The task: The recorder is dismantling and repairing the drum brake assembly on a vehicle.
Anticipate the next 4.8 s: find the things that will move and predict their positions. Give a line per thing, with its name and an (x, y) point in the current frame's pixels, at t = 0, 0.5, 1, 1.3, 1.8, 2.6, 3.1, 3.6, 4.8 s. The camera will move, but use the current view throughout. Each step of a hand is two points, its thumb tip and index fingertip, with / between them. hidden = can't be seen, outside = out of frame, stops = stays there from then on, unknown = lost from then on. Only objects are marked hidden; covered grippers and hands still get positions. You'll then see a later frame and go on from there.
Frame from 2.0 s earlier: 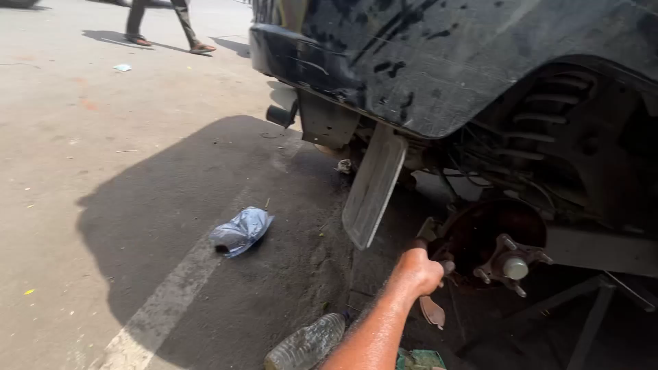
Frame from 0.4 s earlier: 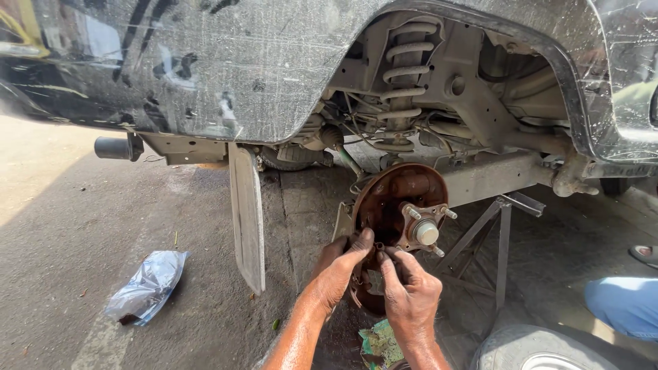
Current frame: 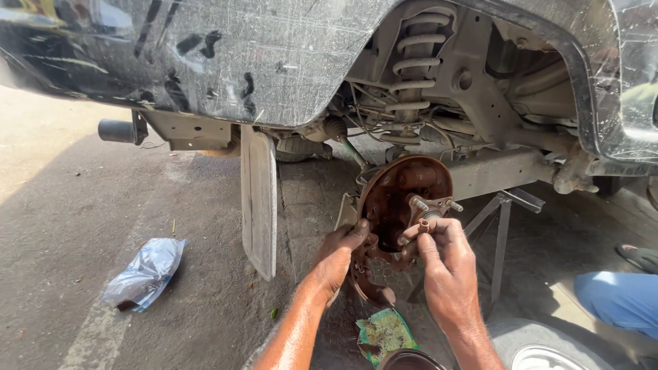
rusty brake shoe with lever: (364, 282) (362, 286) (359, 284) (359, 285) (367, 290) (377, 291) (373, 296) (375, 293) (444, 321)
left hand: (366, 218)/(368, 228) (363, 227)/(371, 238) (371, 230)/(374, 238) (373, 228)/(375, 237) (378, 228)/(375, 240) (383, 266)/(374, 241) (383, 271)/(379, 247) (383, 272)/(376, 255) (415, 266)/(419, 272)
right hand: (421, 237)/(417, 231) (368, 282)/(370, 269) (382, 266)/(377, 265) (378, 269)/(378, 270) (409, 353)/(409, 358) (424, 276)/(426, 263) (414, 285)/(418, 274) (426, 287)/(420, 261) (481, 277)/(440, 283)

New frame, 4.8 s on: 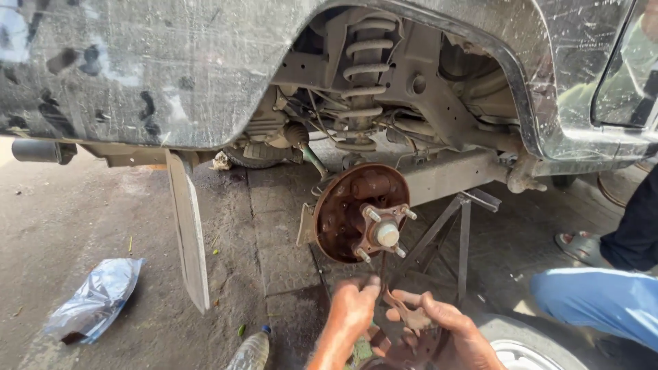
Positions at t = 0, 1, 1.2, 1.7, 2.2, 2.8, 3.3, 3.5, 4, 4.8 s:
rusty brake shoe with lever: (406, 334) (429, 331) (442, 303) (436, 298) (481, 294) (485, 292) (465, 301) (468, 301) (463, 307) (408, 306)
left hand: (375, 277)/(381, 282) (407, 262)/(414, 266) (414, 281)/(408, 278) (403, 279)/(407, 261) (404, 274)/(404, 263) (411, 274)/(399, 256) (404, 278)/(397, 263) (403, 281)/(396, 265) (398, 281)/(395, 266) (397, 280)/(404, 251)
right hand: (440, 285)/(401, 293) (426, 289)/(420, 281) (425, 298)/(435, 283) (426, 298)/(434, 283) (425, 297)/(437, 269) (429, 291)/(436, 277) (423, 294)/(432, 282) (419, 299)/(427, 285) (410, 293)/(422, 279) (404, 292)/(415, 278)

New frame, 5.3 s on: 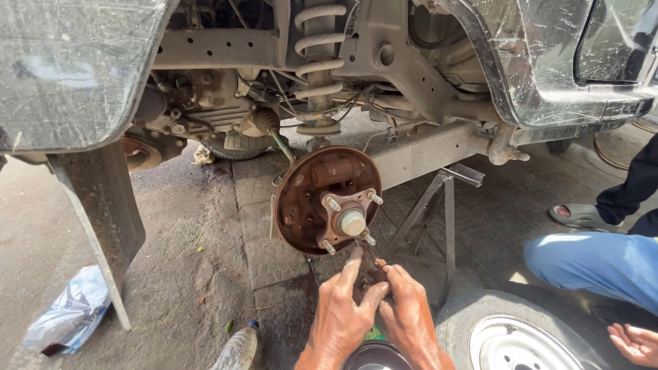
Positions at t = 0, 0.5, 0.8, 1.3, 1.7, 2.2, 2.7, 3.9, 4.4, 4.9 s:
rusty brake shoe with lever: (372, 286) (341, 295) (355, 327) (352, 299) (358, 328) (405, 362) (428, 336) (414, 363) outside outside
left hand: (379, 284)/(358, 249) (332, 291)/(335, 273) (331, 288)/(333, 276) (349, 288)/(343, 281) (342, 285)/(341, 282) (345, 282)/(336, 282) (350, 292)/(344, 288) (357, 292)/(349, 304) (301, 313)/(294, 302) (243, 341)/(241, 327)
right hand: (380, 295)/(383, 270) (359, 272)/(350, 252) (353, 272)/(343, 257) (360, 276)/(352, 267) (353, 280)/(346, 272) (349, 299)/(359, 314) (359, 294)/(367, 291) (366, 303)/(371, 301) (343, 321)/(344, 319) (306, 352)/(311, 360)

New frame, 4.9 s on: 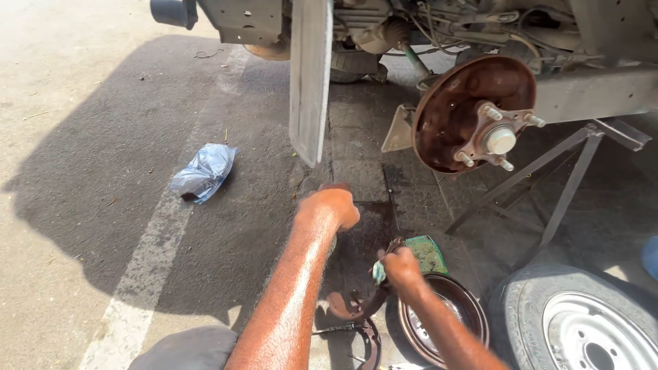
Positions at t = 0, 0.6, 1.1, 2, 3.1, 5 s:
rusty brake shoe with lever: (362, 306) (290, 327) (231, 343) stops
rusty brake shoe with adjuster rod: (371, 341) (371, 341) (371, 341) (371, 341) (368, 358) (367, 355)
left hand: (342, 215)/(337, 207) (336, 231)/(335, 223) (351, 256)/(349, 238) outside/(339, 369) (342, 343)/(343, 330) (340, 348)/(350, 331)
right hand: (378, 252)/(380, 261) (365, 361)/(372, 354) outside outside outside unknown

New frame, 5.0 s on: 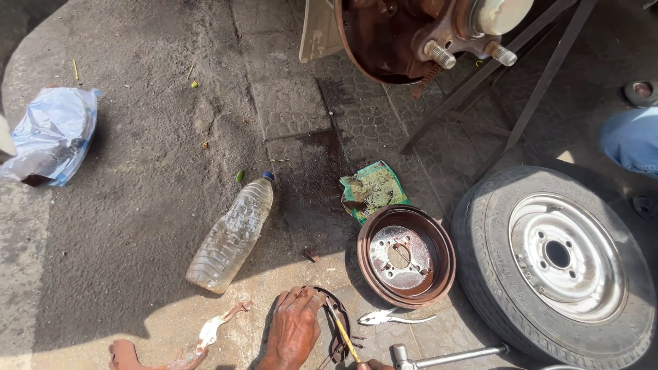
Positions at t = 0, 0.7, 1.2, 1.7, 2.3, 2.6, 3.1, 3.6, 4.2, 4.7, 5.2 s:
rusty brake shoe with adjuster rod: (339, 313) (337, 321) (337, 304) (337, 307) (311, 314) (310, 328) (289, 297) (291, 296) (304, 300) (289, 357) (295, 309)
green-handled screwdriver: hidden hidden (365, 363) (395, 349) outside stops
pliers with one red grip: (391, 318) (391, 318) (391, 318) (391, 318) (391, 318) (391, 318) (391, 318) (391, 318) (392, 313) (327, 311) (292, 319)
left hand: (309, 317)/(317, 297) (308, 313)/(315, 302) (324, 368)/(317, 348) (303, 337)/(297, 316) (295, 279)/(291, 277) (301, 316)/(302, 320) (294, 304)/(286, 282) (292, 307)/(282, 287) (307, 309)/(296, 293) (340, 299)/(345, 307) (291, 317)/(278, 311)

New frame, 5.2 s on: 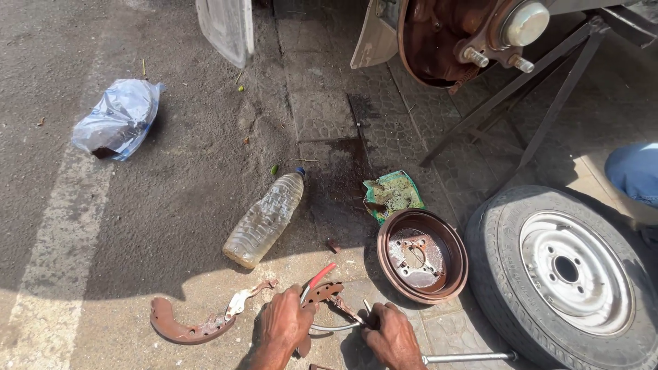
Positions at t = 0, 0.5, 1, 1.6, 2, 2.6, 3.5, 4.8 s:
rusty brake shoe with adjuster rod: (317, 299) (314, 296) (314, 305) (334, 318) (332, 317) (331, 313) (329, 311) (355, 299)
pliers with one red grip: (317, 303) (307, 282) (419, 294) (348, 288) (347, 291) (340, 292) (398, 292) (378, 321)
left hand: (312, 307)/(299, 300) (309, 284)/(311, 291) (314, 310)/(306, 307) (323, 328)/(320, 327) (324, 333)/(319, 325) (321, 327)/(318, 322) (329, 317)/(313, 314) (332, 282)/(330, 272)
right hand: (368, 330)/(373, 321) (374, 302)/(378, 271) (426, 246)/(417, 265) (361, 257)/(369, 275) (366, 259)/(373, 273) (359, 262)/(367, 277) (388, 292)/(398, 296) (374, 295)/(364, 303)

